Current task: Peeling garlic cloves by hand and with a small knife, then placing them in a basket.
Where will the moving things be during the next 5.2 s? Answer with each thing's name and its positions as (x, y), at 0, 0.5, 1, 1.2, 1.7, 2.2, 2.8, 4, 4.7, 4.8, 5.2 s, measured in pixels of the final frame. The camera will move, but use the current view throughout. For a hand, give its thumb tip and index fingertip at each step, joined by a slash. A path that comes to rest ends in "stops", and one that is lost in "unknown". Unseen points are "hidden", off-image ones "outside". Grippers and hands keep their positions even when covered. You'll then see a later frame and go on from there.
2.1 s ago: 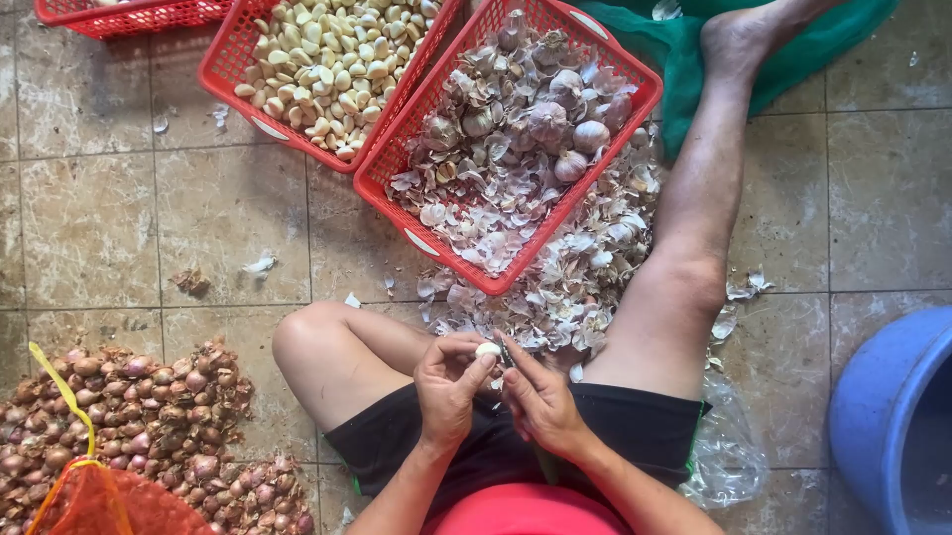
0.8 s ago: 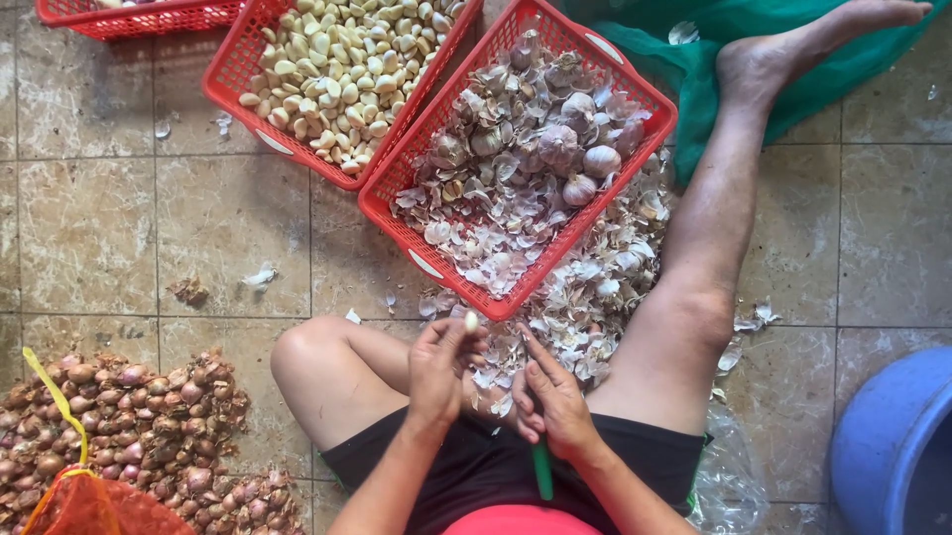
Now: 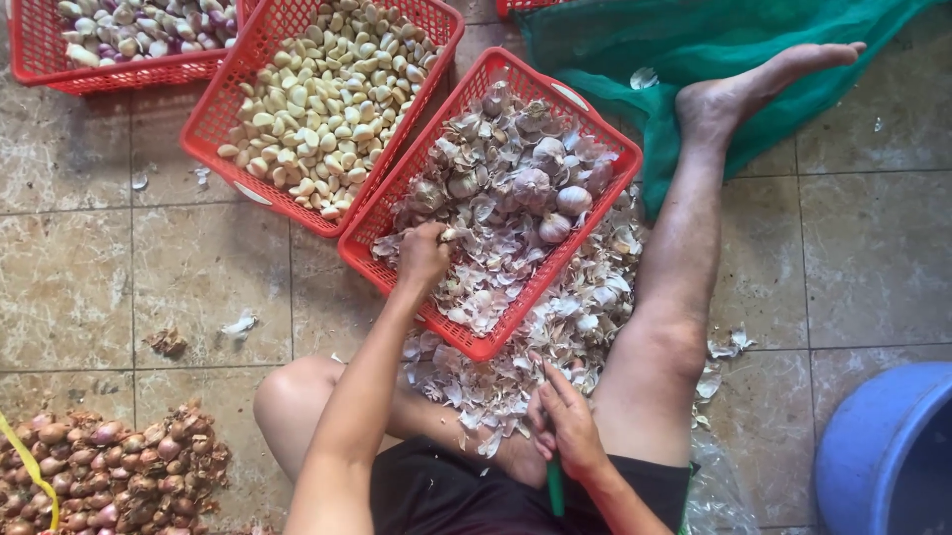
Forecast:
small green-handled knife: (549, 437) (501, 348) (497, 346) (498, 337) (504, 390) (504, 453) (516, 478) (513, 505) (511, 512) (515, 517) (531, 505)
garlic clove: (448, 235) (469, 320) (472, 313) (481, 309) (468, 325) (470, 382) (475, 404) (468, 428) (466, 435) (457, 427) (441, 388)
left hand: (444, 248)/(454, 240) (476, 332)/(473, 323) (478, 321)/(474, 307) (485, 322)/(479, 311) (465, 328)/(461, 319) (471, 386)/(464, 384) (484, 414)/(478, 411) (471, 436)/(463, 427) (470, 445)/(461, 439) (456, 432)/(452, 427) (432, 388)/(435, 374)
right hand: (542, 389)/(539, 353) (475, 312)/(479, 314) (475, 298)/(477, 304) (494, 284)/(486, 296) (491, 334)/(476, 304) (483, 408)/(467, 361) (500, 414)/(481, 393) (479, 472)/(469, 407) (488, 455)/(465, 415) (494, 451)/(464, 418) (519, 445)/(499, 402)

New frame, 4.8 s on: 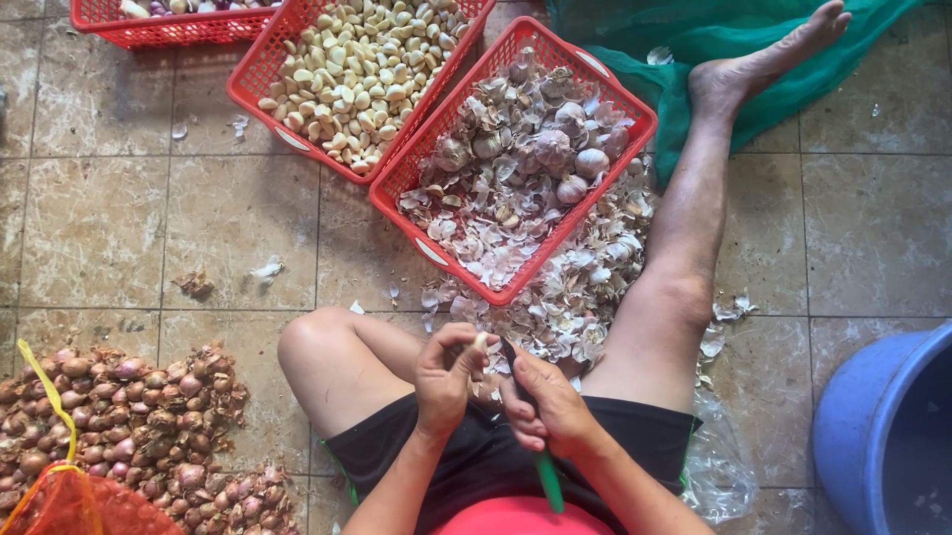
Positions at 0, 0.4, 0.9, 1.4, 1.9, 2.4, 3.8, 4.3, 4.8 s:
small green-handled knife: (533, 425) (547, 417) (535, 424) (541, 417) (531, 421) (530, 420) (527, 415) (530, 410) (554, 397)
garlic clove: (480, 342) (461, 323) (491, 350) (475, 339) (480, 343) (488, 352) (491, 351) (491, 344) (351, 137)
left hand: (479, 346)/(476, 342) (452, 322)/(456, 310) (497, 358)/(489, 344) (474, 343)/(471, 328) (486, 350)/(474, 329) (492, 358)/(489, 341) (496, 357)/(478, 354) (489, 349)/(480, 347) (331, 152)/(353, 148)
right hand: (516, 363)/(486, 340) (539, 359)/(519, 327) (507, 378)/(491, 333) (525, 356)/(509, 324) (506, 382)/(499, 330) (501, 388)/(494, 336) (507, 374)/(498, 330) (513, 359)/(499, 324) (547, 344)/(543, 313)

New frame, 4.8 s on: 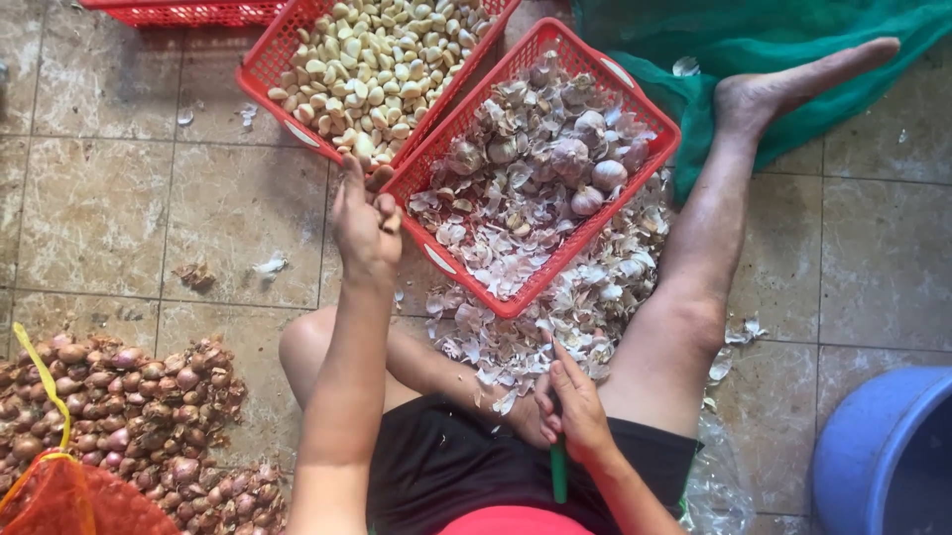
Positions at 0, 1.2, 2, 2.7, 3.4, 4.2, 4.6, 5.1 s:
small green-handled knife: (556, 421) (550, 439) (556, 439) (548, 441) (553, 444) (551, 447) (558, 436) (551, 444)
garlic clove: (391, 223) (516, 364) (511, 355) (516, 364) (513, 368) (511, 375) (483, 362) (505, 367)
left hand: (342, 161)/(364, 156) (514, 369)/(514, 361) (511, 366)/(504, 352) (525, 377)/(517, 353) (512, 374)/(515, 362) (505, 378)/(508, 372) (477, 363)/(479, 353) (508, 376)/(503, 355)
right hand: (552, 366)/(549, 333) (528, 396)/(512, 344) (544, 385)/(526, 338) (533, 386)/(520, 341) (531, 410)/(514, 352) (523, 404)/(506, 355) (552, 373)/(532, 336) (525, 412)/(511, 352)

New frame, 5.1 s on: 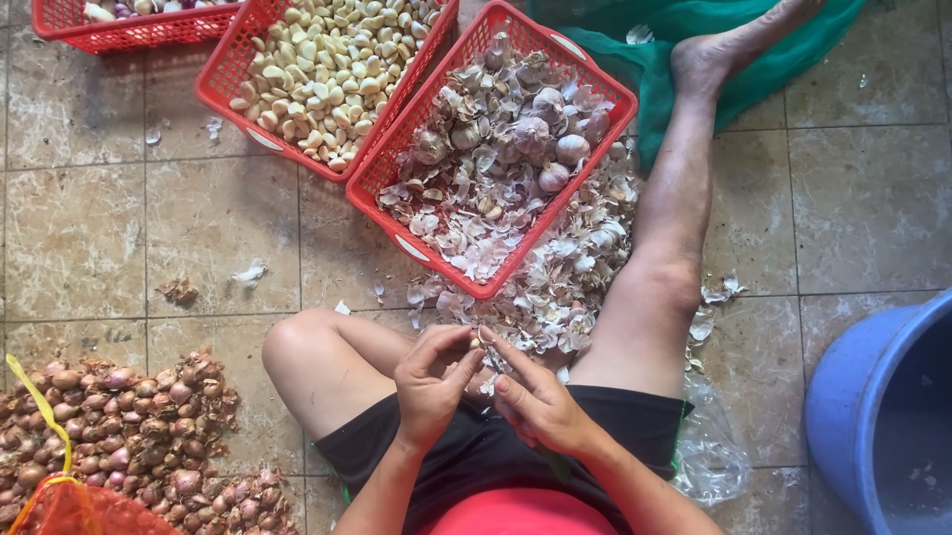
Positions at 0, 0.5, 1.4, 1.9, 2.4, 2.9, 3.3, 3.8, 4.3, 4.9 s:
small green-handled knife: (527, 410) (524, 416) (528, 416) (520, 409) (544, 399) (561, 391) (561, 383) (533, 404) (538, 418) (536, 422)
garlic clove: (476, 340) (479, 349) (467, 339) (474, 346) (383, 239) hidden hidden hidden hidden hidden
garlic clove: hidden hidden hidden hidden hidden hidden (496, 243) (495, 332) (492, 343) (500, 355)
left hand: (480, 349)/(473, 329) (480, 356)/(479, 349) (468, 341)/(460, 332) (477, 347)/(467, 340) (361, 244)/(378, 236) (507, 223)/(494, 218) (499, 248)/(504, 241) (499, 339)/(493, 323) (492, 354)/(489, 335) (501, 367)/(496, 351)
right hand: (497, 381)/(483, 326) (493, 383)/(478, 333) (500, 377)/(492, 322) (489, 371)/(479, 325) (523, 348)/(518, 315) (544, 343)/(547, 311) (547, 337)/(544, 302) (516, 362)/(500, 319) (520, 368)/(495, 326) (513, 380)/(493, 335)

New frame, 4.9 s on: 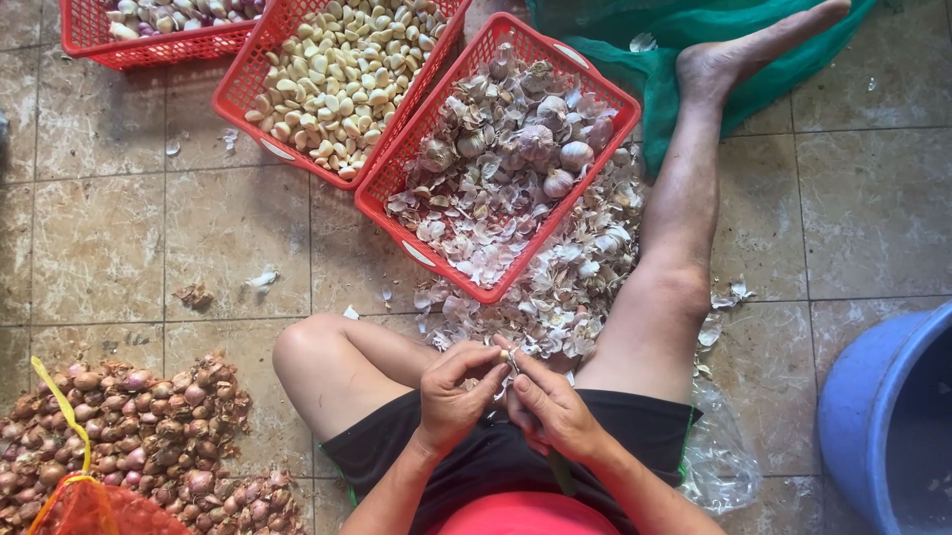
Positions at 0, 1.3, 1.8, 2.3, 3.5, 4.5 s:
garlic clove: (504, 355) (481, 340) (489, 358) (476, 356) (476, 362) (487, 354)
left hand: (506, 367)/(500, 351) (484, 350)/(479, 325) (490, 365)/(487, 355) (479, 366)/(471, 356) (466, 362)/(471, 350) (490, 359)/(480, 342)
right hand: (517, 380)/(498, 336) (529, 371)/(522, 325) (498, 394)/(488, 338) (514, 364)/(493, 333) (509, 388)/(483, 343) (507, 374)/(489, 338)

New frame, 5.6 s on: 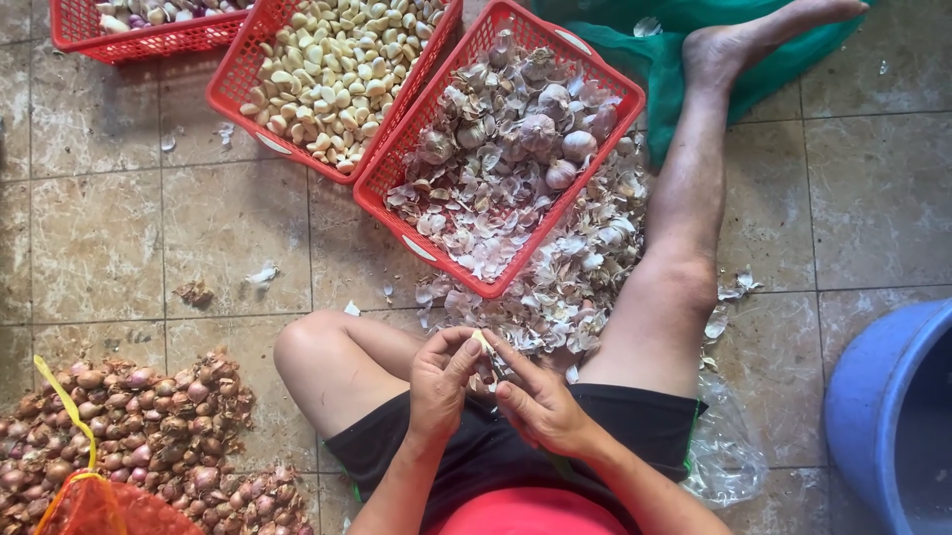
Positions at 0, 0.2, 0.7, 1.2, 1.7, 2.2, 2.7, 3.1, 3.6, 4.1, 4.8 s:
small green-handled knife: (530, 415) (529, 413) (540, 418) (535, 417) (528, 409) (545, 392) (550, 366) (538, 365) (521, 401) (522, 407) (530, 408)
garlic clove: (479, 339) (478, 342) (479, 342) (488, 345) (489, 342) (335, 163) hidden hidden hidden hidden hidden
garlic clove: hidden hidden hidden hidden hidden hidden hidden (491, 280) (493, 339) stops
left hand: (476, 342)/(478, 336) (479, 346)/(475, 339) (482, 354)/(475, 340) (488, 357)/(481, 350) (492, 355)/(481, 338) (329, 177)/(310, 166) (473, 206)/(485, 212) (484, 274)/(482, 269) (486, 335)/(478, 337) (485, 345)/(479, 349) (501, 358)/(483, 325)
right hand: (500, 386)/(488, 332) (501, 380)/(486, 335) (512, 377)/(500, 324) (508, 371)/(493, 330) (503, 368)/(493, 321) (527, 341)/(517, 312) (535, 319)/(526, 297) (522, 325)/(512, 291) (500, 364)/(493, 318) (501, 370)/(487, 330) (514, 353)/(498, 321)

